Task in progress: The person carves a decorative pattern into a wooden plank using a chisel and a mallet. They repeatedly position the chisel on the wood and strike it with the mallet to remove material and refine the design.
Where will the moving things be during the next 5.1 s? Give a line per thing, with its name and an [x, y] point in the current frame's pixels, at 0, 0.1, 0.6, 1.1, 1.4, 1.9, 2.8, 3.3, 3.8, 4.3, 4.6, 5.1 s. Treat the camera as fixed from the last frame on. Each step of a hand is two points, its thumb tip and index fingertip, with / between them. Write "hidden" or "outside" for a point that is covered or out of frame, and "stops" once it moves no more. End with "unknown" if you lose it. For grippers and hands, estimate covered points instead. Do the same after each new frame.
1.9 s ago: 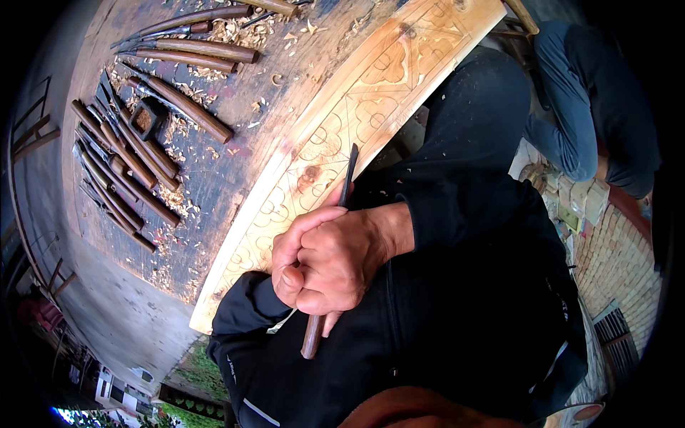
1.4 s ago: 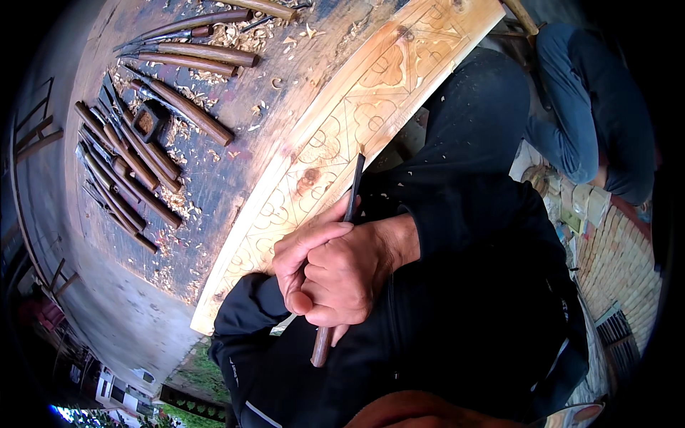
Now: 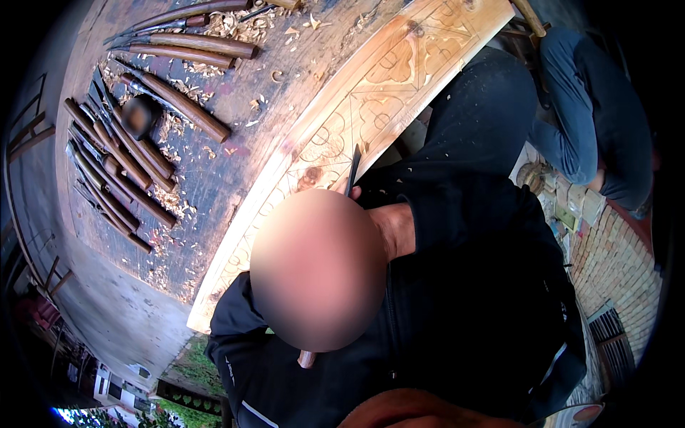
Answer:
wooden-handled carving chisel: [330, 259] [329, 259] [315, 252] [394, 296] [432, 284] [425, 275] [396, 237] [393, 230] [391, 226] [389, 224] [388, 223] [387, 219]
left hand: [308, 271]/[326, 215] [310, 269]/[327, 215] [318, 260]/[330, 210] [331, 240]/[332, 206] [347, 162]/[356, 147] [303, 95]/[300, 93] [367, 199]/[386, 185] [379, 200]/[380, 194] [381, 202]/[375, 198] [380, 205]/[376, 200] [376, 210]/[374, 203] [375, 208]/[374, 201]
right hand: [323, 324]/[300, 292] [321, 321]/[298, 291] [317, 309]/[293, 288] [348, 314]/[357, 296] [396, 291]/[431, 264] [384, 304]/[429, 275] [382, 263]/[393, 229] [388, 246]/[388, 224] [392, 238]/[383, 226] [388, 239]/[381, 226] stops

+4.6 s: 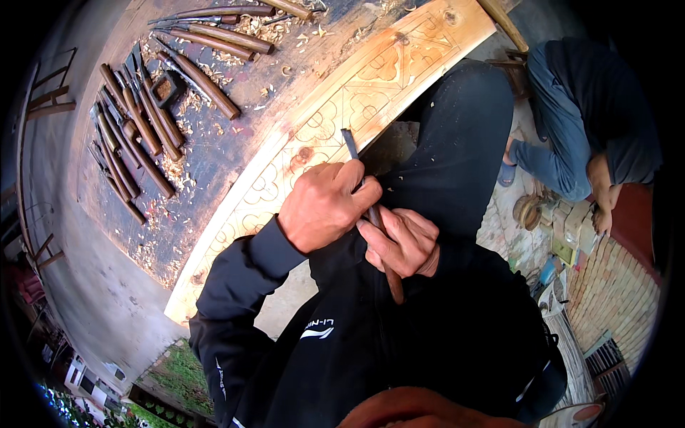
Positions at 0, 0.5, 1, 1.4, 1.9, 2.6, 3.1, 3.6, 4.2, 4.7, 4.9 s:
wooden-handled carving chisel: [375, 216] [374, 212] [374, 213] [375, 233] [349, 237] [345, 229] [346, 227] [347, 227] [345, 221] [339, 218] [335, 217]
left hand: [364, 203]/[362, 194] [364, 202]/[362, 192] [367, 195]/[370, 183] [356, 199]/[371, 178] [323, 259]/[334, 179] [330, 276]/[341, 181] [323, 296]/[340, 184] [330, 292]/[343, 184] [325, 272]/[343, 179] [318, 241]/[343, 173] [306, 232]/[339, 174]
right hand: [374, 235]/[365, 219] [373, 234]/[365, 215] [374, 230]/[367, 215] [352, 278]/[366, 251] [335, 321]/[331, 278] [329, 309]/[325, 271] [315, 294]/[334, 265] [317, 294]/[337, 264] [311, 285]/[333, 259] [304, 280]/[333, 254] [296, 280]/[320, 257]

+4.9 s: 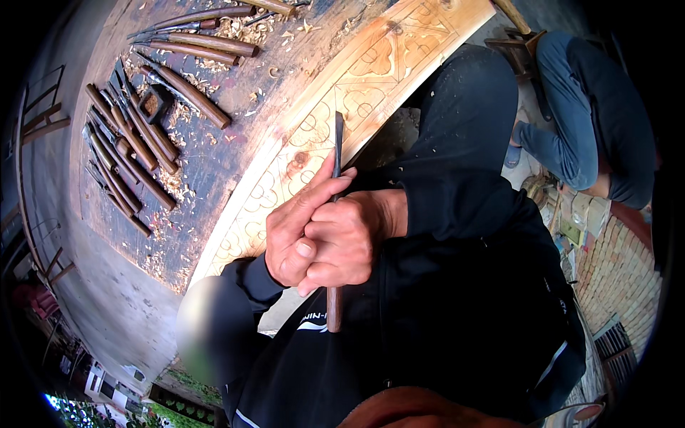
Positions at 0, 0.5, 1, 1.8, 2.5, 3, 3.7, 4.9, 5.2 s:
wooden-handled carving chisel: [336, 221] [346, 223] [342, 227] [335, 225] [340, 227] [358, 224] [354, 216] [354, 207] [352, 205]
left hand: [307, 242]/[338, 176] [291, 285]/[347, 180] [302, 302]/[340, 183] [289, 253]/[338, 179] [275, 255]/[335, 157] [317, 277]/[335, 160] [337, 290]/[345, 182] [351, 256]/[349, 180] [351, 253]/[349, 179]
right hand: [301, 284]/[324, 260] [306, 286]/[332, 266] [306, 286]/[333, 262] [296, 278]/[328, 256] [290, 278]/[334, 248] [336, 282]/[365, 256] [329, 277]/[351, 251] [330, 262]/[351, 243] [328, 262]/[349, 242]

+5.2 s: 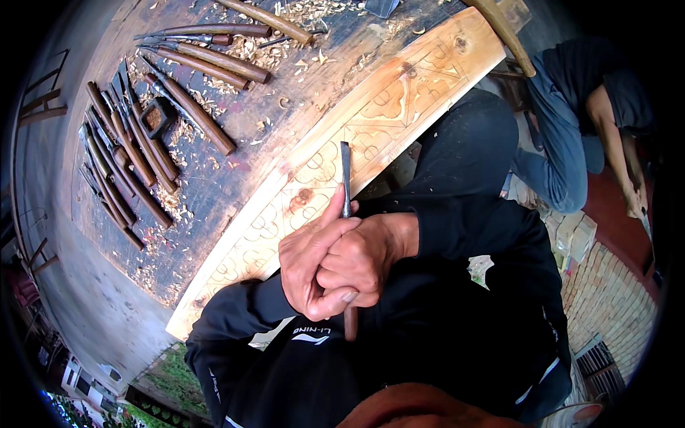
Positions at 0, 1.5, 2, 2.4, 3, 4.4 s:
wooden-handled carving chisel: [348, 241] [329, 241] [377, 248] [428, 235] [488, 77] [460, 103]
left hand: [346, 287]/[347, 216] [313, 272]/[337, 204] [361, 244]/[360, 220] [351, 156]/[352, 127] [368, 171]/[357, 135] [449, 183]/[403, 94]
right hand: [322, 293]/[343, 275] [292, 303]/[314, 275] [320, 317]/[366, 287] [370, 254]/[417, 236] [540, 34]/[508, 41] [528, 57]/[498, 98]

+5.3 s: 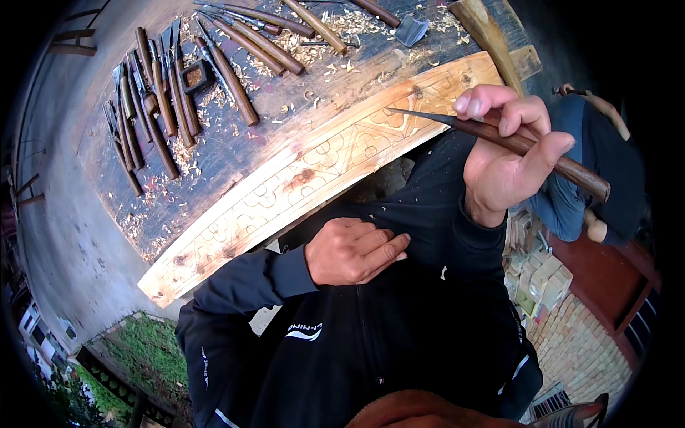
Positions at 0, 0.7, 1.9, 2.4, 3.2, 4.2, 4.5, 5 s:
wooden-handled carving chisel: [495, 134] [254, 42] [467, 148] [450, 58] [411, 64] [407, 69] [408, 69] [413, 65]
left hand: [398, 252]/[406, 238] [383, 225]/[379, 208] [345, 203]/[346, 180] [377, 62]/[396, 59] [390, 87]/[401, 84] [403, 83]/[401, 104] [399, 85]/[399, 104] [393, 92]/[394, 109]
right hand: [580, 150]/[506, 125] [224, 51]/[223, 45] [417, 115]/[432, 105] outside outside/[438, 21] outside/[442, 29] outside/[444, 32] [481, 3]/[443, 31]

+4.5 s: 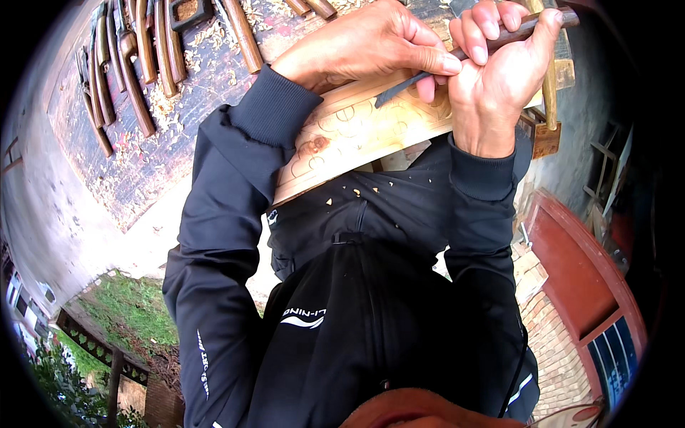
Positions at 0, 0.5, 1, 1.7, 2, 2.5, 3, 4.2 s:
wooden-handled carving chisel: [471, 50] [480, 49] [486, 60] [484, 58] [480, 58] [481, 61] [492, 73] [491, 47]
left hand: [456, 64]/[447, 83] [448, 70]/[440, 88] [435, 69]/[442, 65] [432, 72]/[439, 68] [440, 78]/[446, 78] [446, 78]/[446, 80] [443, 96]/[448, 89] [384, 210]/[378, 195]
right hand: [559, 10]/[524, 29] [573, 24]/[528, 30] [577, 44]/[540, 46] [566, 32]/[539, 30] [560, 28]/[532, 37] [568, 43]/[526, 45] [586, 76]/[526, 62] [597, 43]/[509, 30]

